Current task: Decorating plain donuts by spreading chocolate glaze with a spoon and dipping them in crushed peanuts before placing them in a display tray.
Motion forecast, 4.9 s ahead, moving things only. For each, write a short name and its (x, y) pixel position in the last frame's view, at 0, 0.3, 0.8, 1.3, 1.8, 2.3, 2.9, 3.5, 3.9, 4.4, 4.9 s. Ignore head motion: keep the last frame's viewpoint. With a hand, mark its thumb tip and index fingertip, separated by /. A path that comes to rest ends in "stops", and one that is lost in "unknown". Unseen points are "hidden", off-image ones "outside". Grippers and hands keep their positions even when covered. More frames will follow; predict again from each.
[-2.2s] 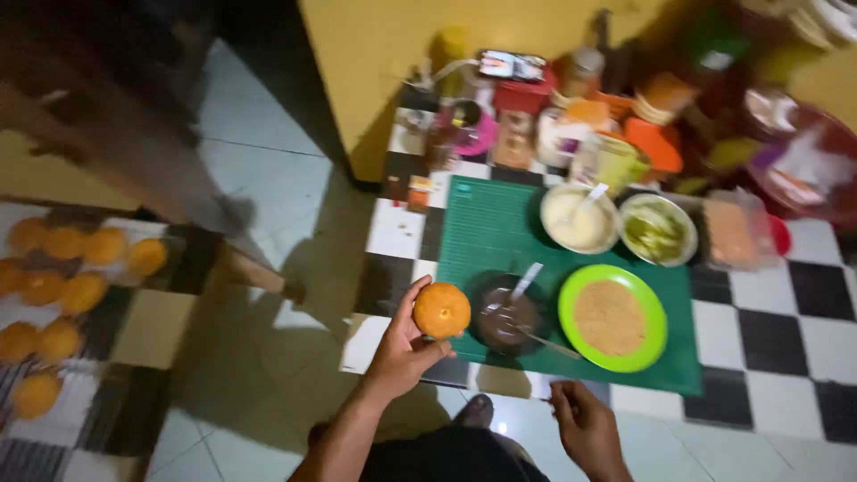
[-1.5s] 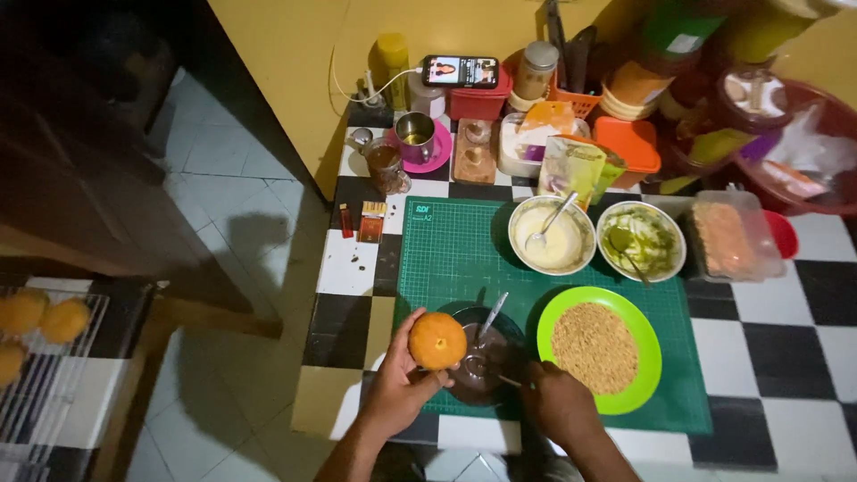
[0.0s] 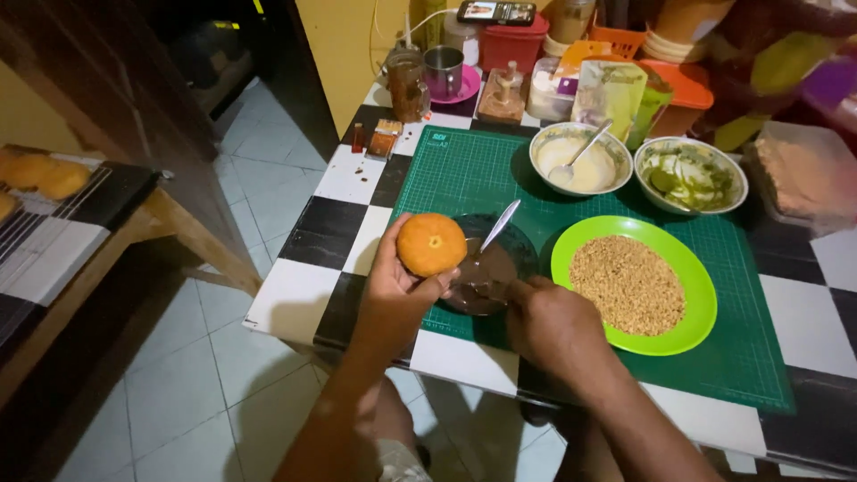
round fried donut: (431, 245) (427, 239) (427, 236) (418, 232) (450, 245) (476, 254) (475, 257) (479, 262) (475, 264) stops
chocolate-coated metal spoon with thin handle: (498, 297) (495, 295) (497, 298) (498, 290) (537, 242) (527, 239) (519, 267) (522, 262) (526, 257) (509, 278) (507, 284)
left hand: (453, 281)/(409, 218) (447, 274)/(402, 213) (449, 266)/(406, 211) (439, 260)/(393, 211) (470, 272)/(433, 219) (494, 285)/(463, 228) (493, 286)/(464, 231) (497, 294)/(467, 235) (497, 298)/(462, 244) (492, 300)/(456, 236) (495, 300)/(450, 232)
right hand: (511, 315)/(507, 298) (514, 306)/(511, 301) (510, 311)/(509, 304) (526, 297)/(513, 302) (573, 252)/(571, 268) (568, 266)/(555, 256) (562, 297)/(553, 289) (552, 289)/(547, 277) (566, 284)/(558, 275) (548, 304)/(540, 289) (552, 310)/(535, 298)

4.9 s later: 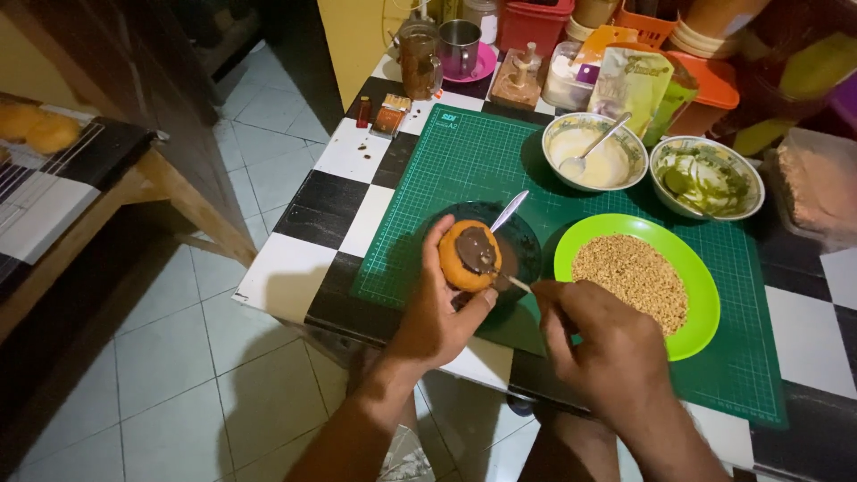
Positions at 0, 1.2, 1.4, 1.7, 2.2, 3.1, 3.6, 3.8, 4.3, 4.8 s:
round fried donut: (470, 256) (466, 264) (469, 268) (464, 264) (466, 266) (468, 270) (465, 269) stops
chocolate-coated metal spoon with thin handle: (509, 278) (507, 286) (512, 281) (505, 291) (507, 290) (518, 287) (513, 288) (502, 298) (516, 293) (504, 301)
left hand: (495, 295)/(453, 219) (501, 300)/(453, 239) (506, 310)/(455, 244) (495, 302)/(446, 231) (498, 304)/(451, 236) (499, 310)/(448, 238) (492, 309)/(445, 231) (488, 309)/(443, 232) (494, 312)/(446, 246) (490, 311)/(439, 233)
right hand: (553, 308)/(536, 295) (551, 321)/(535, 310) (555, 315)/(539, 303) (553, 328)/(536, 315) (555, 326)/(538, 315) (561, 325)/(547, 308) (555, 327)/(543, 311) (553, 338)/(536, 326) (557, 331)/(548, 317) (550, 341)/(538, 324)

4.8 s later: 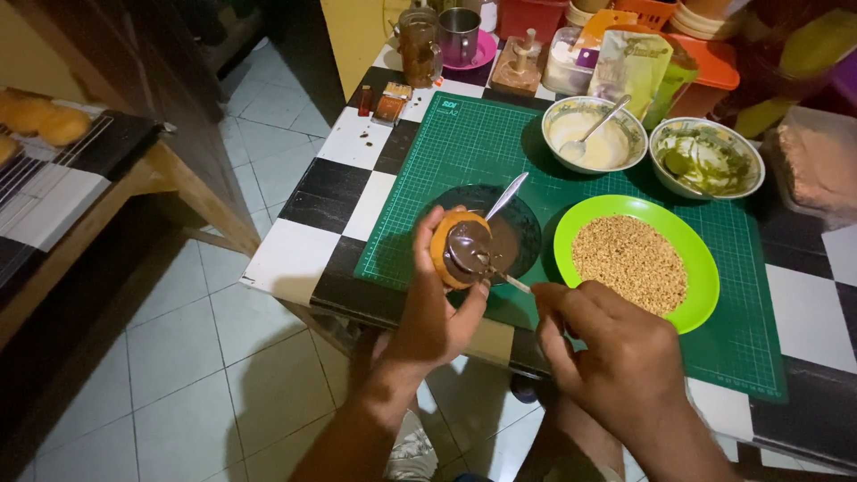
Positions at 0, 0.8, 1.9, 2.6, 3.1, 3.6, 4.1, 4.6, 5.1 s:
round fried donut: (461, 249) (465, 259) (461, 258) (456, 257) (459, 260) (459, 259) (463, 267) (460, 261) (450, 258)
left hand: (489, 286)/(439, 211) (491, 296)/(457, 231) (487, 297)/(442, 231) (486, 294)/(439, 235) (481, 297)/(442, 245) (486, 295)/(439, 236) (493, 302)/(450, 243) (487, 298)/(440, 235) (486, 290)/(433, 227)
right hand: (547, 312)/(536, 295) (557, 314)/(542, 298) (553, 308)/(540, 292) (552, 310)/(544, 296) (555, 320)/(539, 303) (560, 326)/(547, 305) (560, 316)/(547, 299) (551, 319)/(540, 302) (542, 314)/(530, 301)

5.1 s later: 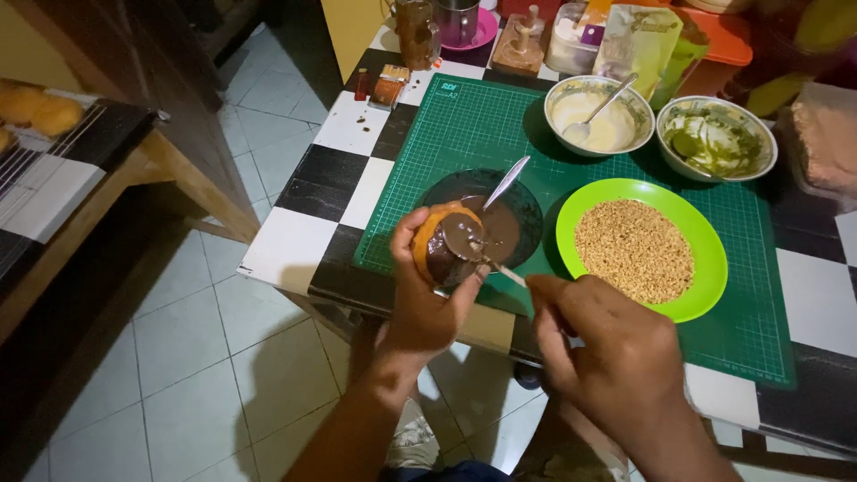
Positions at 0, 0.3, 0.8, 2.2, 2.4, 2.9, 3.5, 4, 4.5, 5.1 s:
round fried donut: (447, 245) (447, 242) (451, 247) (453, 239) (453, 246) (454, 251) (449, 242) (447, 243) (468, 251) (581, 338)
chocolate-coated metal spoon with thin handle: (497, 265) (493, 271) (510, 263) (499, 275) (506, 268) (502, 269) (504, 274) (520, 261) (519, 253) (537, 258)
left hand: (484, 278)/(429, 212) (471, 283)/(427, 215) (485, 283)/(426, 226) (487, 282)/(431, 204) (494, 285)/(441, 217) (484, 288)/(430, 216) (482, 282)/(430, 211) (481, 281)/(431, 213) (499, 295)/(444, 218) (617, 392)/(580, 291)
right hand: (542, 302)/(529, 289) (540, 309)/(526, 291) (555, 301)/(542, 289) (545, 316)/(533, 296) (549, 308)/(540, 289) (546, 310)/(534, 291) (553, 318)/(543, 307) (567, 304)/(553, 288) (531, 266)/(542, 262) (623, 352)/(580, 301)

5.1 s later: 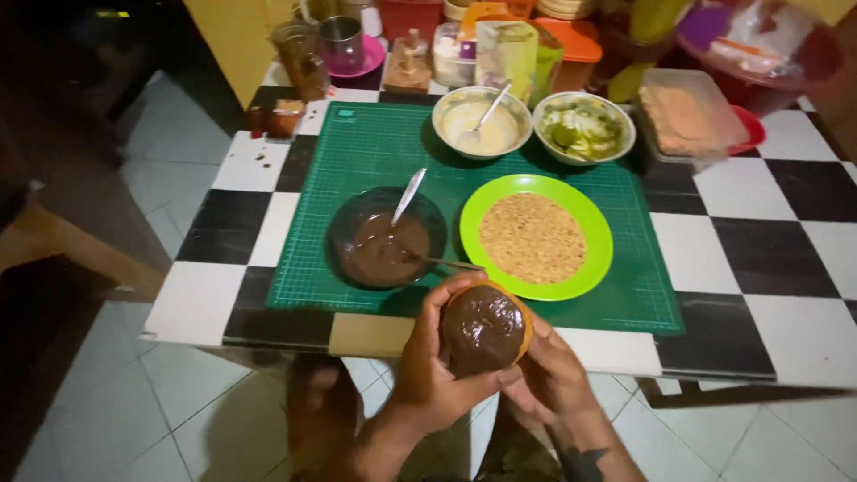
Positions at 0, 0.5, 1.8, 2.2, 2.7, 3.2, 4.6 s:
round fried donut: (485, 328) (525, 325) (554, 227) (556, 228) (553, 227) (553, 228) (589, 195)
left hand: (516, 370)/(470, 284) (551, 374)/(514, 279) (291, 288)/(252, 270) (294, 288)/(258, 268) (296, 288)/(263, 268) stops
right hand: (524, 332)/(487, 293) (569, 335)/(518, 297) (554, 235)/(556, 214) (565, 234)/(560, 210) (547, 246)/(539, 219) (550, 239)/(551, 201) (625, 205)/(599, 185)

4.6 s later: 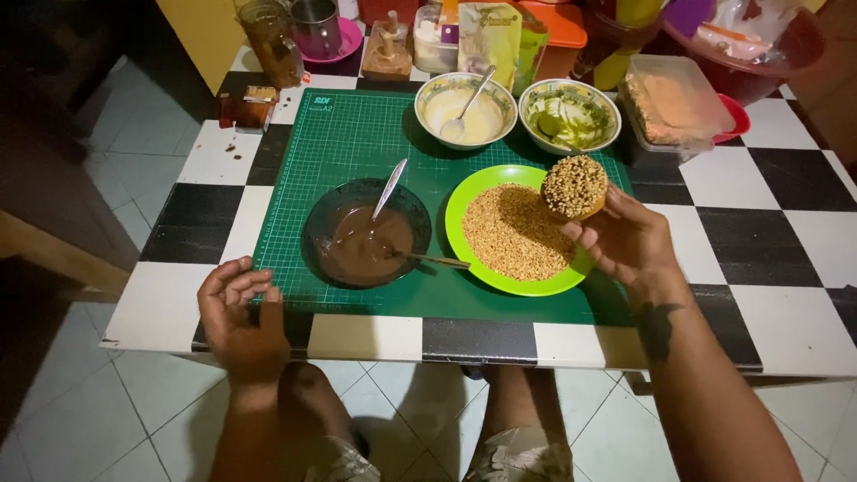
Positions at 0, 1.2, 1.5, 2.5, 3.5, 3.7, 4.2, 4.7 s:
round fried donut: (574, 187) (520, 224) (567, 186) (569, 192) (505, 208) (544, 186) (562, 196) (543, 200)
left hand: (269, 290)/(233, 266) (270, 291)/(232, 267) (271, 291)/(234, 267) (270, 292)/(234, 266) (270, 288)/(236, 268) (269, 289)/(234, 268) (311, 283)/(291, 271) (523, 228)/(511, 216)
right hand: (611, 197)/(585, 176) (536, 223)/(533, 189) (599, 185)/(582, 172) (602, 190)/(576, 169) (511, 227)/(513, 185) (559, 187)/(550, 165) (596, 193)/(567, 188) (577, 206)/(545, 187)

